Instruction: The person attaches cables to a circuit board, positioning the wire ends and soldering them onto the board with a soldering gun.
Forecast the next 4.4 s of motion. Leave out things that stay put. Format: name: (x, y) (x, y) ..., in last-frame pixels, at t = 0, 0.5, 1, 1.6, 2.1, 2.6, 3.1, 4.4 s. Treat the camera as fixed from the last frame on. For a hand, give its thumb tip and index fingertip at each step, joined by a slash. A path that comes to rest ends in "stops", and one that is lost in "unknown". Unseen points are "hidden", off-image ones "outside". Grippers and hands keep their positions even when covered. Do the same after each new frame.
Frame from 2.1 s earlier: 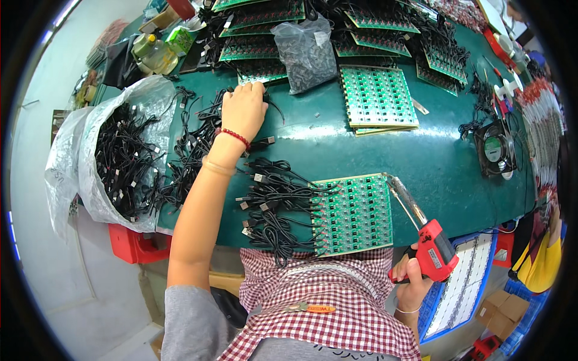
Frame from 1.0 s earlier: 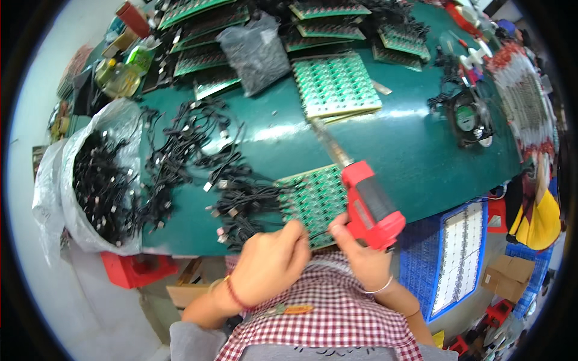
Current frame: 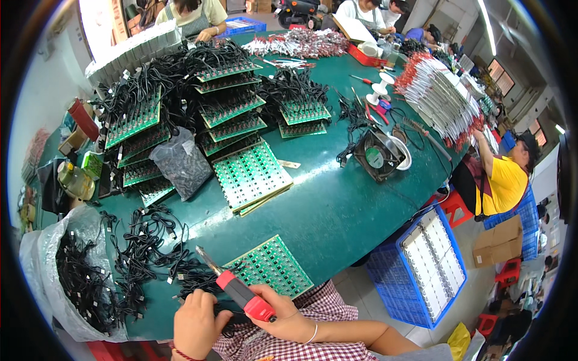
red soldering gun: (239, 292) (270, 272) (291, 257) (292, 256) (289, 256) (340, 275) (339, 282) (335, 284)
black USB cable: (229, 316) (250, 305) (270, 292) (271, 292) (267, 290) (242, 320) stops
left hand: (228, 316)/(215, 305) (255, 300)/(250, 300) (266, 295)/(259, 296) (267, 294)/(263, 295) (266, 292)/(260, 291) (244, 270)/(242, 265) stops
right hand: (245, 314)/(246, 288) (265, 296)/(272, 275) (274, 291)/(276, 284) (275, 291)/(276, 286) (274, 290)/(275, 288) (332, 294)/(333, 294) (328, 302)/(332, 300) (329, 300)/(332, 304)

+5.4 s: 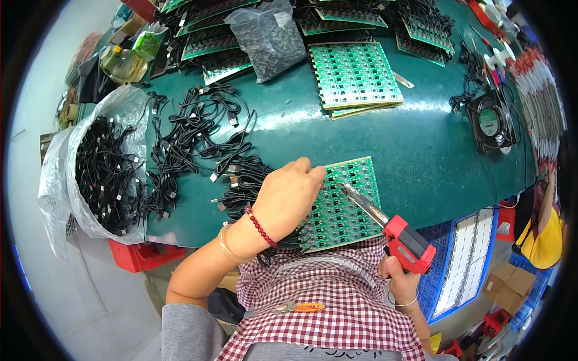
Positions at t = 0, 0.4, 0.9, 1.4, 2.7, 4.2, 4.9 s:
black USB cable: (284, 244) (284, 243) (284, 243) (286, 244) (254, 163) (231, 155) (247, 157)
left hand: (315, 185)/(312, 180) (318, 185)/(315, 182) (317, 188)/(316, 183) (315, 188)/(315, 185) (317, 187)/(316, 184) (308, 173)/(304, 157) (315, 189)/(313, 183)
right hand: (391, 255)/(387, 269) (389, 255)/(386, 265) (386, 259)/(384, 264) (393, 258)/(388, 266) (379, 268)/(379, 263) (397, 261)/(397, 247) (398, 260)/(391, 272)

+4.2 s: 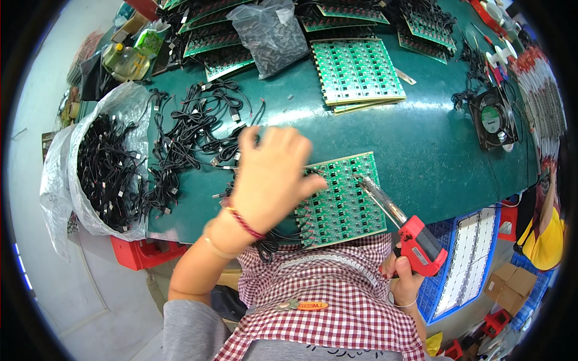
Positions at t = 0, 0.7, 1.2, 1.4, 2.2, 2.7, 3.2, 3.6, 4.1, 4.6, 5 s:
red soldering gun: (418, 242) (418, 243) (402, 245) (400, 246) (396, 247) (506, 243) (524, 184) (518, 221) (486, 224) (373, 214) (396, 206)
black USB cable: (231, 152) (248, 154) (248, 153) (249, 152) (248, 153) (245, 147) (239, 151) (258, 158) stops
black USB cable: hidden hidden hidden hidden hidden hidden hidden (251, 122) (285, 192) (334, 238) (336, 241)
left hand: (309, 169)/(304, 153) (316, 185)/(314, 179) (318, 185)/(317, 181) (320, 186)/(317, 180) (320, 184)/(317, 181) (318, 184)/(317, 181) (314, 184)/(316, 174) (250, 118)/(238, 110) (289, 166)/(292, 176) (338, 242)/(336, 239) (336, 238)/(329, 237)
right hand: (399, 258)/(399, 244) (400, 257)/(393, 270) (384, 262)/(382, 257) (382, 260)/(379, 270) (379, 262)/(378, 264) (491, 248)/(489, 226) (515, 181)/(512, 183) (509, 216)/(507, 206) (455, 230)/(465, 207) (353, 235)/(366, 212) (356, 237)/(358, 228)

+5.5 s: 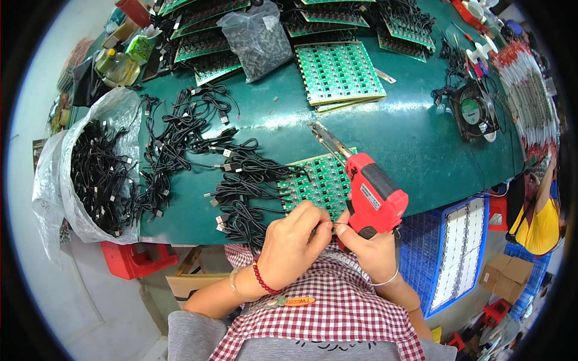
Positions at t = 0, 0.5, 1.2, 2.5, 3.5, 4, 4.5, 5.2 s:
red soldering gun: (372, 190) (407, 211) (388, 240) (392, 241) (393, 242) (387, 246) (389, 247) (392, 247)
black USB cable: (331, 225) (289, 249) (290, 248) (290, 250) (289, 247) stops
left hand: (327, 225)/(323, 223) (306, 188)/(300, 186) (304, 188)/(300, 179) (305, 188)/(300, 174) (306, 188)/(301, 184) stops
right hand: (339, 227)/(341, 223) (384, 231)/(383, 217) (368, 260)/(371, 250) (370, 261)/(373, 253) (372, 265)/(374, 252) (367, 267)/(368, 255) (368, 265)/(370, 257) (369, 266)/(371, 261)

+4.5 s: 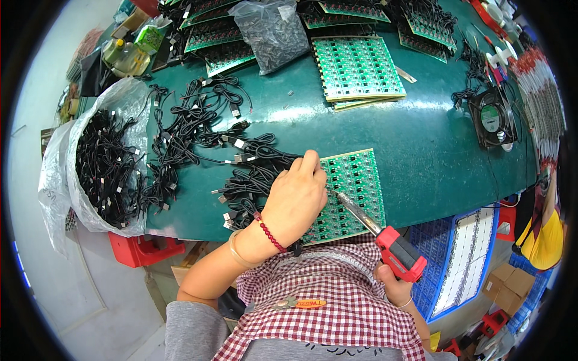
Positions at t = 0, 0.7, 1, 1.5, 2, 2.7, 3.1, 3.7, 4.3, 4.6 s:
red soldering gun: (398, 252) (402, 252) (421, 246) (440, 234) (445, 230) (449, 230) (450, 232) (393, 195) (390, 197) (382, 192)
black USB cable: (295, 248) (294, 247) (255, 177) stops
black USB cable: hidden hidden hidden (218, 92) (218, 92) (229, 95) (225, 110) (337, 238) (348, 229) (349, 225)
left hand: (319, 190)/(314, 182) (319, 191)/(314, 184) (315, 208)/(310, 187) (294, 229)/(295, 213) (308, 240)/(309, 225) (238, 108)/(244, 100) (240, 67)/(238, 68) (326, 234)/(328, 229) (338, 226)/(337, 226) (341, 224)/(337, 223)
right hand: (376, 270)/(378, 261) (377, 270)/(379, 265) (397, 259)/(395, 257) (423, 244)/(419, 229) (430, 240)/(424, 224) (435, 241)/(429, 225) (435, 241)/(430, 225) (358, 230)/(357, 218) (353, 229)/(361, 217) (349, 228)/(351, 223)

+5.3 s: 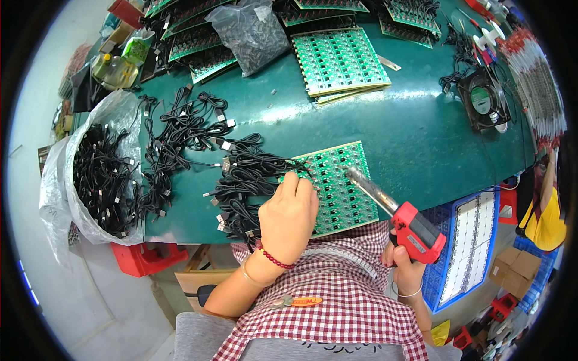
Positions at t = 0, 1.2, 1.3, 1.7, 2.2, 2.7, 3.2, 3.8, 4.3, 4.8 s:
red soldering gun: (415, 230) (375, 203) (376, 201) (388, 195) (377, 190) (417, 210) (405, 244) (394, 244) (400, 244) (402, 245)
black USB cable: (255, 242) (336, 238) (336, 238) (320, 238) (336, 231) (315, 193) (314, 188) stops
left hand: (310, 192)/(306, 195) (324, 240)/(320, 237) (322, 241)/(320, 238) (318, 230)/(314, 225) (328, 230)/(322, 228) (309, 193)/(307, 191) (309, 190)/(305, 186) stops
right hand: (394, 248)/(394, 231) (342, 235)/(350, 215) (340, 236)/(349, 213) (346, 235)/(359, 200) (341, 234)/(340, 225) (393, 231)/(395, 214) (387, 261)/(389, 250) (374, 263)/(378, 253) (378, 263)/(381, 253) (379, 263)/(381, 256)

